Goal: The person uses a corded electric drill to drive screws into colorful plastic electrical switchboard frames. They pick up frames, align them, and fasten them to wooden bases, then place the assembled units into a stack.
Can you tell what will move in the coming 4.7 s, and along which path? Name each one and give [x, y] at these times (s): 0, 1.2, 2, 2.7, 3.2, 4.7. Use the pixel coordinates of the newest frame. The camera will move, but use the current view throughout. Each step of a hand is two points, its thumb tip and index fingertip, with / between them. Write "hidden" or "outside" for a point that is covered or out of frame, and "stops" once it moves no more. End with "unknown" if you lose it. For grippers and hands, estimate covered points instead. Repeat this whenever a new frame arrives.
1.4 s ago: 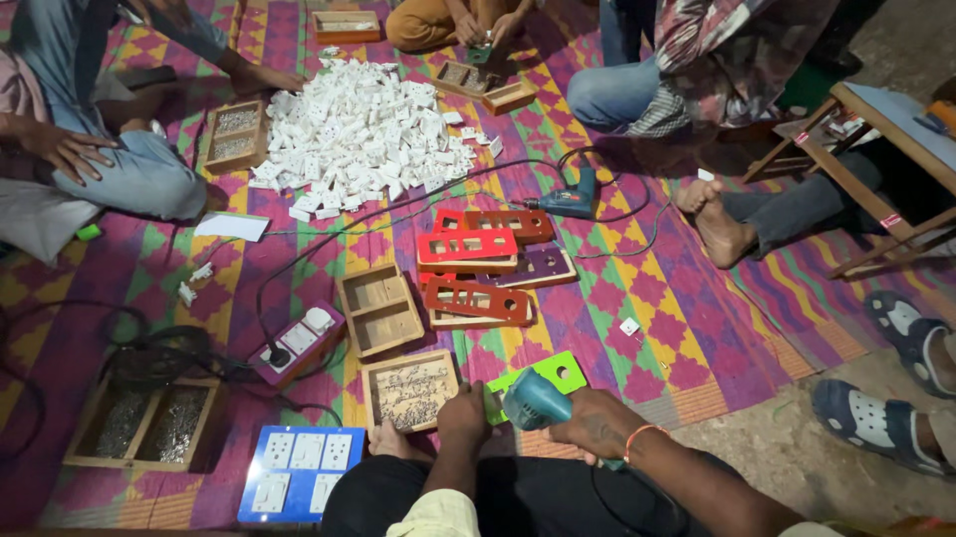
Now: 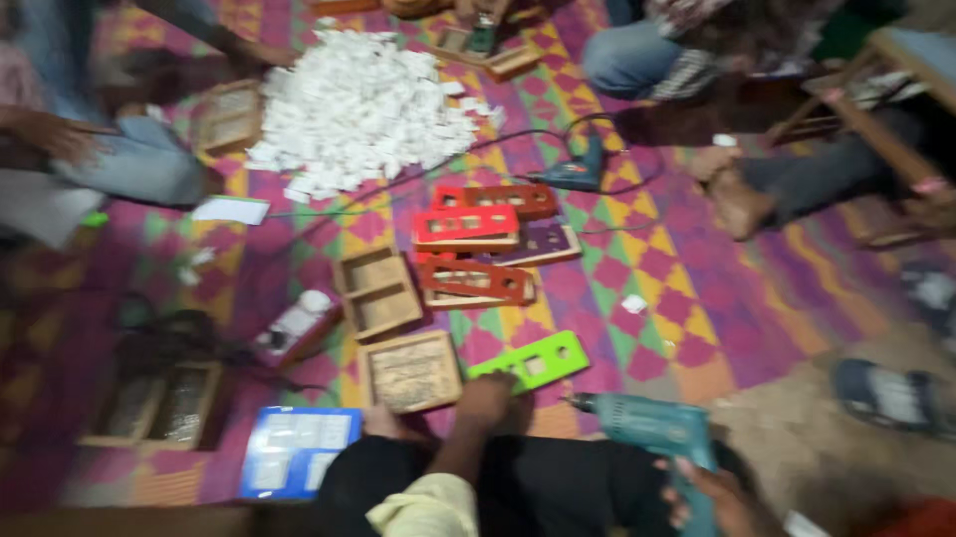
teal corded electric drill: [660, 433] [592, 384] [557, 368] [549, 358] stops
left hand: [516, 395]/[515, 377] [481, 385]/[474, 371] [511, 409]/[489, 366] [508, 409]/[489, 372] [507, 407]/[490, 371] [497, 385]/[490, 365]
right hand: [676, 453]/[656, 458] [601, 415]/[599, 415] [560, 397]/[570, 405] [551, 384]/[566, 396] stops

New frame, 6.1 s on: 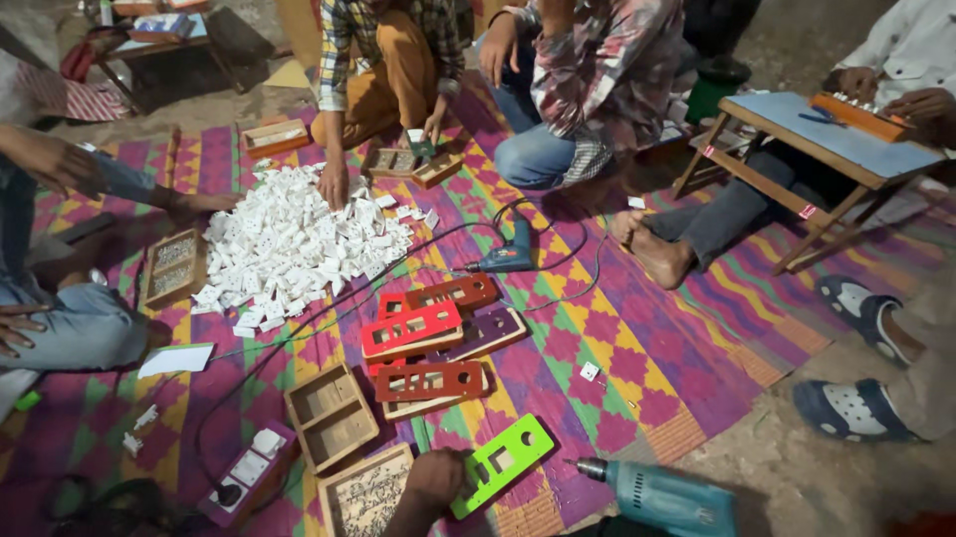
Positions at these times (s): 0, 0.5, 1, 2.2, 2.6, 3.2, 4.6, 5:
lime green switchboard: [500, 465] [501, 462] [500, 460] [499, 441] [442, 356] stops
red switchboard faceplate: hidden hidden hidden hidden hidden hidden outside [539, 420]
left hand: [468, 463]/[466, 455] [468, 446]/[459, 465] [534, 475]/[532, 476] [480, 466]/[476, 415] [443, 394]/[426, 332] [654, 505]/[636, 484] outside [525, 480]/[503, 412]

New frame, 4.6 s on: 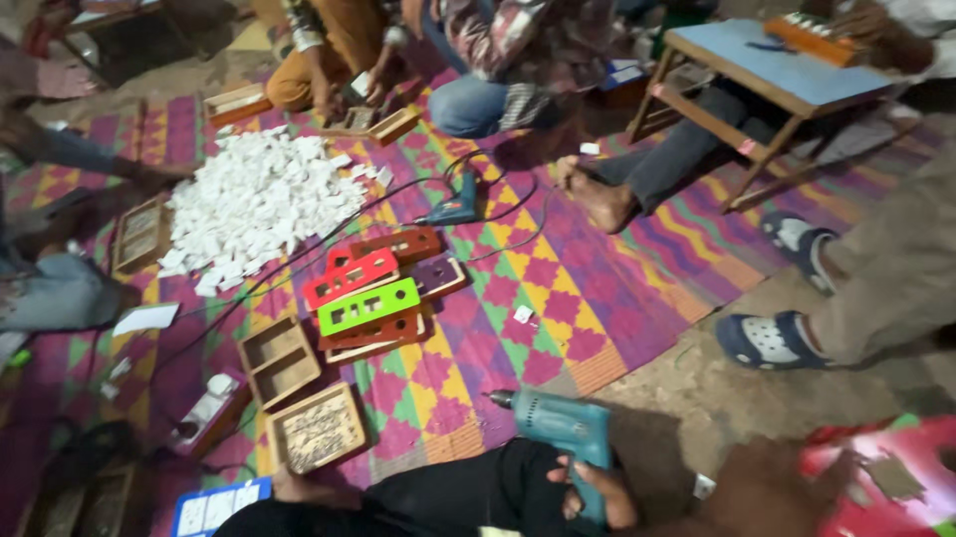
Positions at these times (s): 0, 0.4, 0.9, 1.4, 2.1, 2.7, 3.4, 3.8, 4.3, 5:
teal corded electric drill: [571, 430] [582, 432] [540, 390] [505, 384] [507, 383] [474, 374] [547, 405] [568, 404] [592, 405] [495, 355]
red switchboard faceplate: [884, 474] [454, 364] [435, 400] stops
left hand: [859, 532]/[819, 445] [440, 417]/[420, 358] [429, 427]/[410, 382] [441, 429]/[420, 387] [444, 431]/[421, 388] [427, 419]/[419, 383] [441, 425]/[423, 385] [476, 394]/[478, 381] [484, 388]/[485, 375] [483, 429]/[482, 409]
right hand: [576, 448]/[558, 439] [601, 465]/[572, 455] [562, 424]/[565, 421] [510, 404]/[522, 408] [516, 403]/[540, 424] [481, 400]/[519, 406] [553, 430]/[562, 433] [574, 429]/[579, 423] [593, 435]/[597, 435] [497, 379]/[510, 384]

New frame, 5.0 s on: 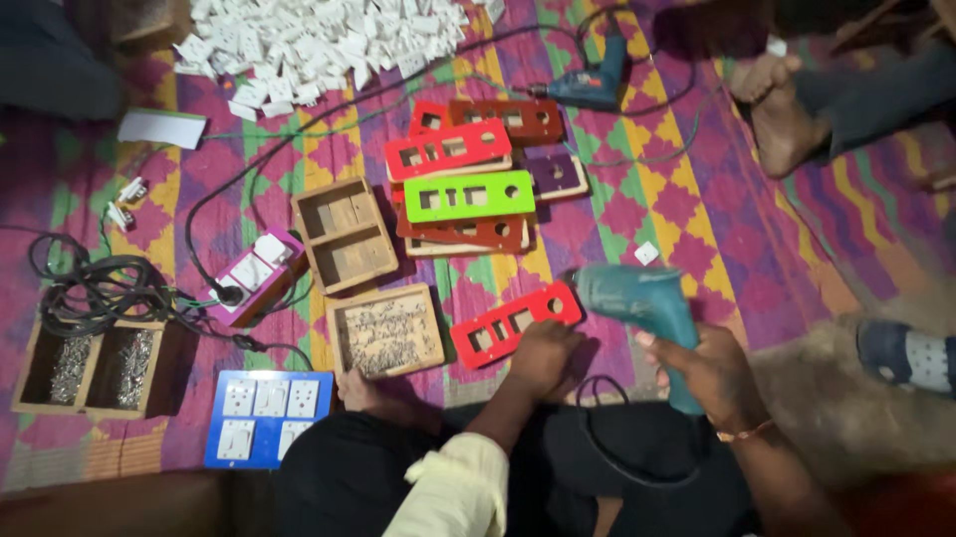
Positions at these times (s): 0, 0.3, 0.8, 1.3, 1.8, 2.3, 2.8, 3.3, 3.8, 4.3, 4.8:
teal corded electric drill: [642, 303] [614, 301] [616, 298] [616, 297] [569, 267] [667, 345] [721, 418] [569, 380] [566, 382] [576, 372] [565, 370]
left hand: [569, 364]/[574, 342] [518, 335]/[506, 307] [529, 353]/[508, 299] [526, 352]/[509, 300] [525, 349]/[511, 301] [532, 353]/[510, 302] [507, 349]/[500, 299] [473, 357]/[470, 318] [476, 344]/[473, 321] [480, 365]/[474, 320] [479, 336]/[477, 320]
right hand: [645, 337]/[648, 340] [621, 334]/[634, 343] [620, 331]/[632, 343] [622, 331]/[636, 346] [579, 302]/[612, 317] [680, 386]/[669, 383] [739, 466]/[712, 449] [584, 425]/[594, 434] [573, 422]/[588, 422] [591, 418]/[614, 440] [581, 414]/[599, 429]

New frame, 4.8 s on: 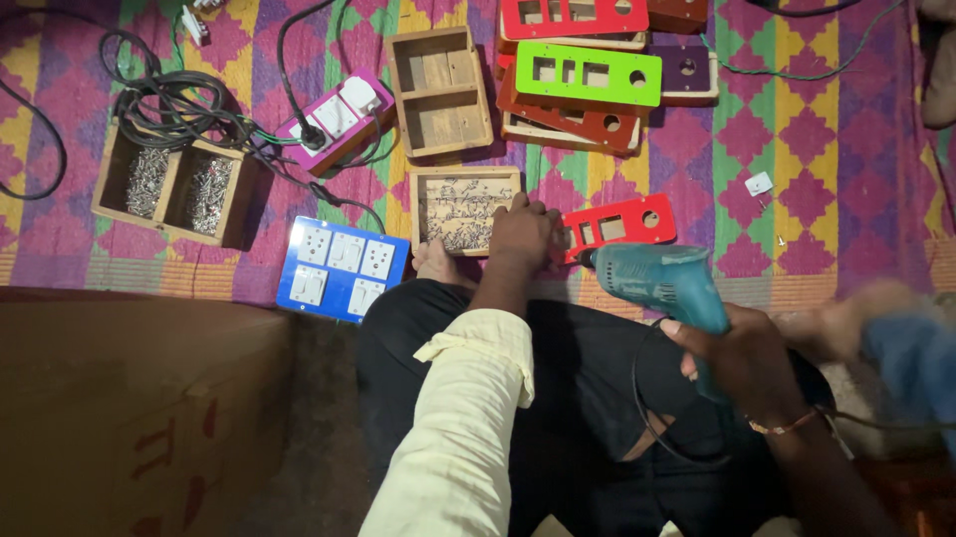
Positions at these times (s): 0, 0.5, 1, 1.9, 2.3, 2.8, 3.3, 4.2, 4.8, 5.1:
teal corded electric drill: [662, 282] [656, 274] [644, 267] [686, 274] [653, 247] [652, 246] [651, 246] [628, 203] [671, 258] [742, 318]
red switchboard faceplate: [611, 228] [612, 228] [614, 225] [609, 226] [593, 232] [593, 233] [593, 234] [595, 243] [608, 227] [614, 228]
left hand: [553, 236]/[553, 219] [551, 267]/[555, 223] [555, 243]/[555, 222] [559, 247]/[553, 215] [551, 243]/[553, 217] [552, 246]/[553, 219] [551, 244]/[553, 220] [556, 248]/[555, 226] [558, 230]/[558, 218] [563, 233]/[561, 214]
right hand: [671, 328]/[683, 346] [662, 318]/[673, 330] [646, 311]/[662, 316] [693, 318]/[683, 313] [652, 287]/[648, 285] [651, 287]/[651, 287] [651, 284]/[651, 285] [624, 247]/[650, 252] [679, 297]/[675, 305] [763, 374]/[741, 367]

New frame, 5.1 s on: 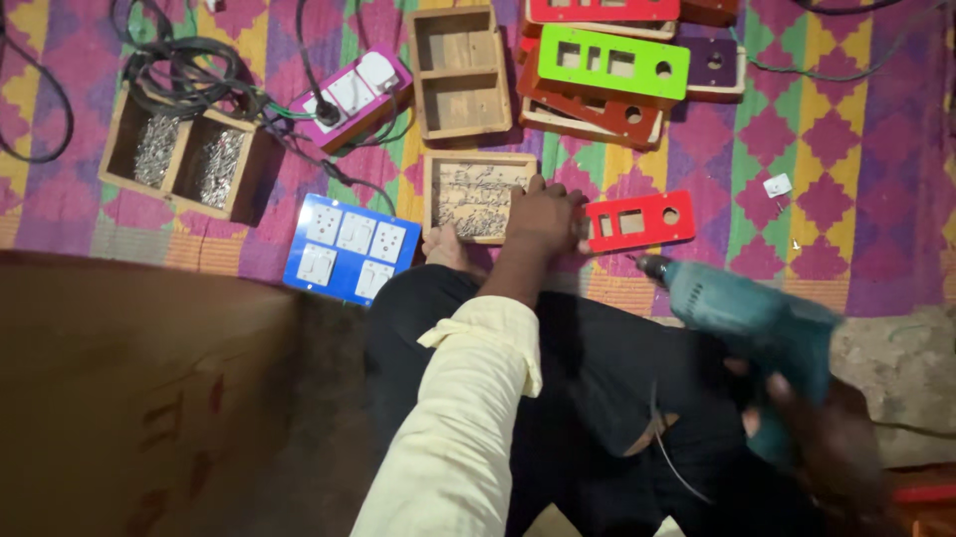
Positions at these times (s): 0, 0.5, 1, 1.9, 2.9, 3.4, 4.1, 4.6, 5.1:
teal corded electric drill: [754, 321] [821, 398] [796, 381] [783, 372] stops
red switchboard faceplate: [629, 222] [624, 224] [612, 226] [616, 220] [594, 167] [582, 176] [600, 222] [603, 217] [615, 225]
long wooden switchboard base: hidden hidden hidden hidden [621, 223] [621, 223] [673, 244] [668, 241] [650, 224]
left hand: [576, 225]/[575, 206] [587, 217]/[586, 199] [648, 285]/[642, 269] [613, 246]/[622, 226] [600, 178]/[592, 175] [587, 189]/[583, 187] [597, 245]/[610, 225] [605, 229]/[621, 195] [604, 228]/[612, 214]
right hand: [773, 377]/[749, 370] [840, 445]/[809, 421] [823, 429]/[787, 402] [805, 421]/[779, 394] [807, 422]/[787, 388] [805, 422]/[778, 390] stops

